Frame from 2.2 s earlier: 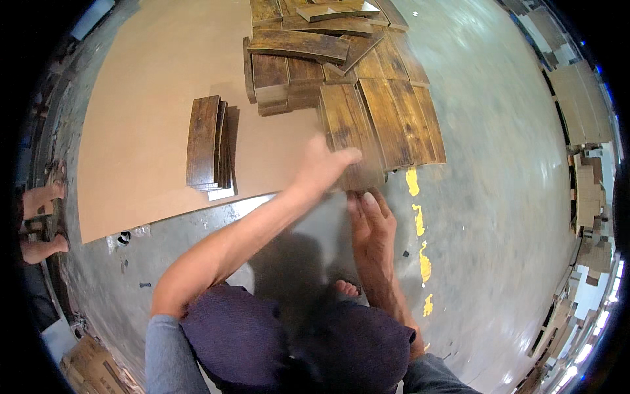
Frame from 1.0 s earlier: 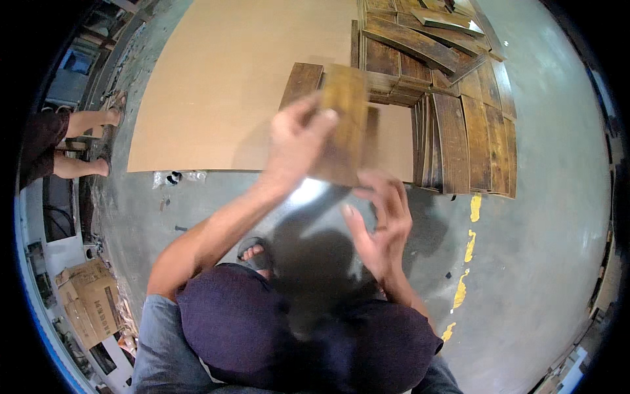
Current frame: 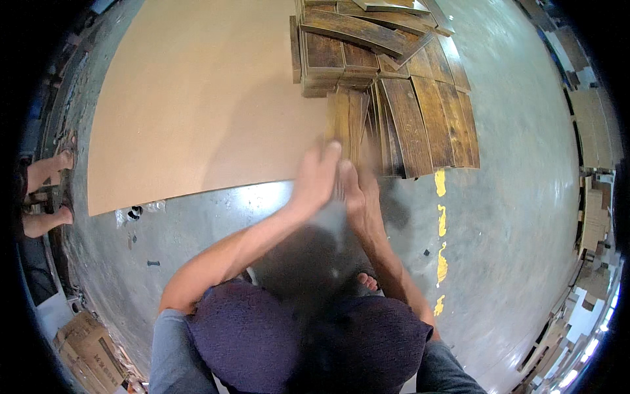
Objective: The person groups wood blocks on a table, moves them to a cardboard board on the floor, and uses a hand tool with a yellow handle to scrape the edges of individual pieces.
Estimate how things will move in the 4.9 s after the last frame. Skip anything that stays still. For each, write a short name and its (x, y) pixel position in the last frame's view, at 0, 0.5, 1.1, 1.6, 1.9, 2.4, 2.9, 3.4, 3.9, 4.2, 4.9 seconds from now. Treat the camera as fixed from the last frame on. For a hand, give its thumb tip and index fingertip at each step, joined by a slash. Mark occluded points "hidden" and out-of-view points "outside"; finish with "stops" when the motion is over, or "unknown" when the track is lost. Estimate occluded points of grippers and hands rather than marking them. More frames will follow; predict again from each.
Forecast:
golden-brown wood block: (341, 128) (347, 119) (348, 120) (345, 120) (341, 119) (350, 120) (353, 119) (358, 122) (355, 121) (357, 122) (361, 113)
small stack of brown wood blocks: (352, 133) (362, 128) (367, 131) (365, 130) (361, 129) (366, 127) (370, 129) (372, 133) (368, 131) (369, 132) hidden
left hand: (336, 147)/(334, 140) (348, 118)/(346, 120) (341, 131)/(344, 138) (347, 122)/(340, 120) (345, 114)/(346, 116) (342, 113)/(330, 111) (363, 147)/(332, 119) (375, 169)/(349, 126) (371, 170)/(349, 127) (371, 171)/(349, 127) (400, 171)/(407, 125)
right hand: (343, 169)/(348, 153) (334, 204)/(335, 195) (388, 189)/(376, 180) (507, 141)/(485, 132) (472, 119)/(451, 120) (499, 144)/(482, 137) (394, 186)/(388, 177) (399, 188)/(402, 182) (391, 185)/(399, 176) (406, 173)/(411, 167) (410, 179)/(415, 177)

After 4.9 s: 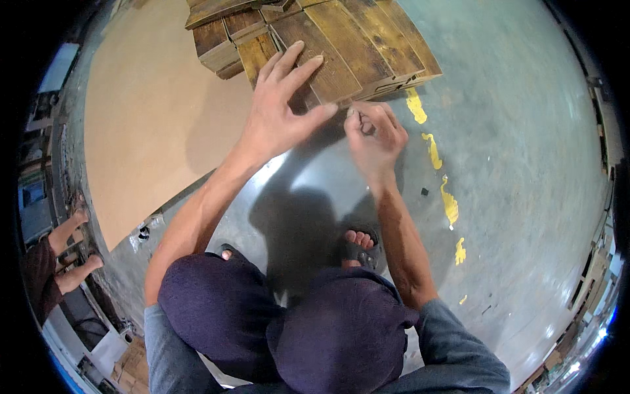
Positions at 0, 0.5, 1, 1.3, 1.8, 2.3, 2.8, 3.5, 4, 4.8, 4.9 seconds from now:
golden-brown wood block: (262, 71) (262, 71) (262, 71) (262, 71) (262, 71) (267, 83) (271, 83) (270, 80) (278, 82) stops
small stack of brown wood blocks: hidden hidden hidden (273, 64) (273, 64) (284, 83) (287, 87) (286, 84) stops
dark brown wood block: hidden (374, 189) (367, 209) (367, 209) (367, 209) (367, 209) (367, 209) (385, 212) (375, 215) (284, 241) (172, 264)
left hand: (329, 108)/(315, 58) (331, 102)/(313, 58) (313, 124)/(301, 67) (303, 125)/(284, 74) (310, 122)/(288, 69) (276, 91)/(263, 80) (271, 87)/(278, 92) (276, 87)/(278, 89) (275, 179)/(278, 165) (129, 302)/(142, 283) (153, 353)/(157, 310)
right hand: (353, 114)/(355, 109) (419, 219)/(420, 212) (406, 202)/(408, 185) (327, 119)/(323, 86) (334, 121)/(332, 96) (320, 135)/(316, 126) (303, 143)/(299, 134) (361, 221)/(371, 194) (385, 231)/(382, 201) (329, 245)/(355, 191) (276, 276)/(314, 202)

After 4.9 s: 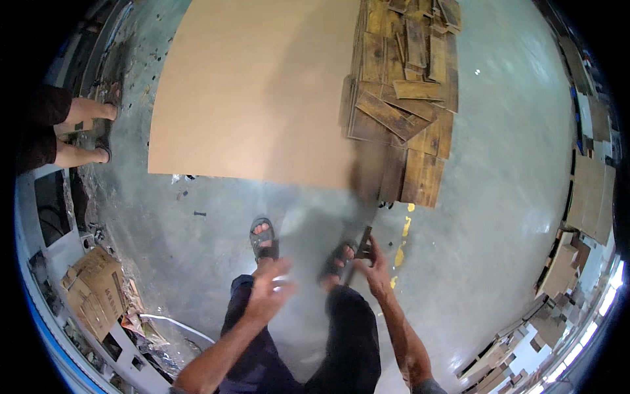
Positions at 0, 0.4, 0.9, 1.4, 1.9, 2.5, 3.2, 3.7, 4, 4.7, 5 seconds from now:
dark brown wood block: (358, 256) (304, 329) outside hidden hidden hidden hidden hidden hidden hidden hidden
left hand: (295, 284)/(286, 261) (314, 361)/(312, 355) outside unknown
right hand: (352, 262)/(365, 239) (299, 338)/(321, 296) (314, 322)/(313, 300) unknown

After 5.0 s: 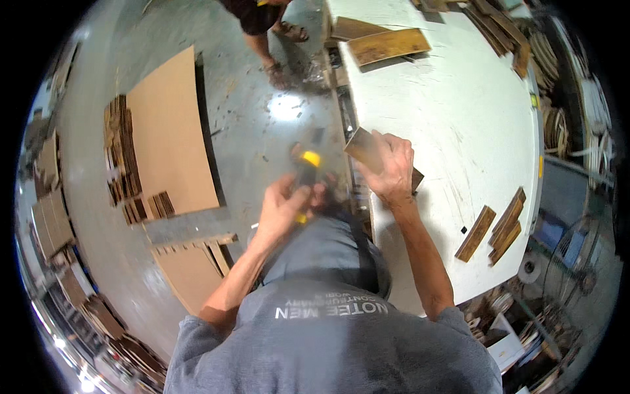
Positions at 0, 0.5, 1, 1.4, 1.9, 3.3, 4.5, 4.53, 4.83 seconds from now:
dark brown wood block: (382, 161) (374, 156) (373, 158) (373, 156) (379, 147) (384, 143) stops
yellow and black utility knife: (308, 172) (310, 177) (312, 172) (321, 169) (299, 154) (254, 156) (359, 211) (360, 209) (343, 193)
dark brown wood block: hidden hidden hidden hidden hidden (478, 85) (489, 153) stops
left hand: (305, 188)/(311, 178) (317, 210)/(317, 172) (318, 208)/(318, 169) (322, 205)/(325, 174) (304, 171)/(303, 156) (250, 171)/(251, 173) (366, 209)/(359, 205) (366, 207)/(359, 203) (340, 191)/(341, 193)
right hand: (362, 164)/(375, 132) (360, 162)/(369, 130) (362, 164)/(368, 130) (363, 163)/(368, 129) (356, 151)/(371, 120) (475, 102)/(487, 89) (384, 230)/(385, 211) (382, 229)/(387, 208) (365, 220)/(377, 191)

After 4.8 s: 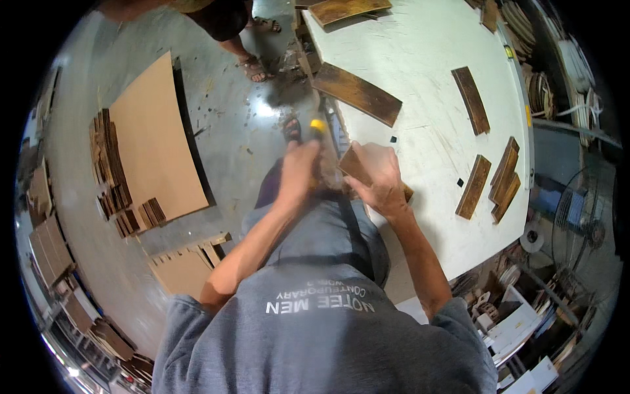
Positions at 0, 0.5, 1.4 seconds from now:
yellow and black utility knife: (316, 141) (317, 179) (291, 165)
dark brown wood block: (374, 175) (370, 164) (389, 154)
left hand: (317, 150)/(320, 155) (312, 202)/(312, 181) (310, 168)/(311, 168)
right hand: (349, 179)/(356, 143) (345, 167)/(353, 134) (376, 148)/(400, 109)

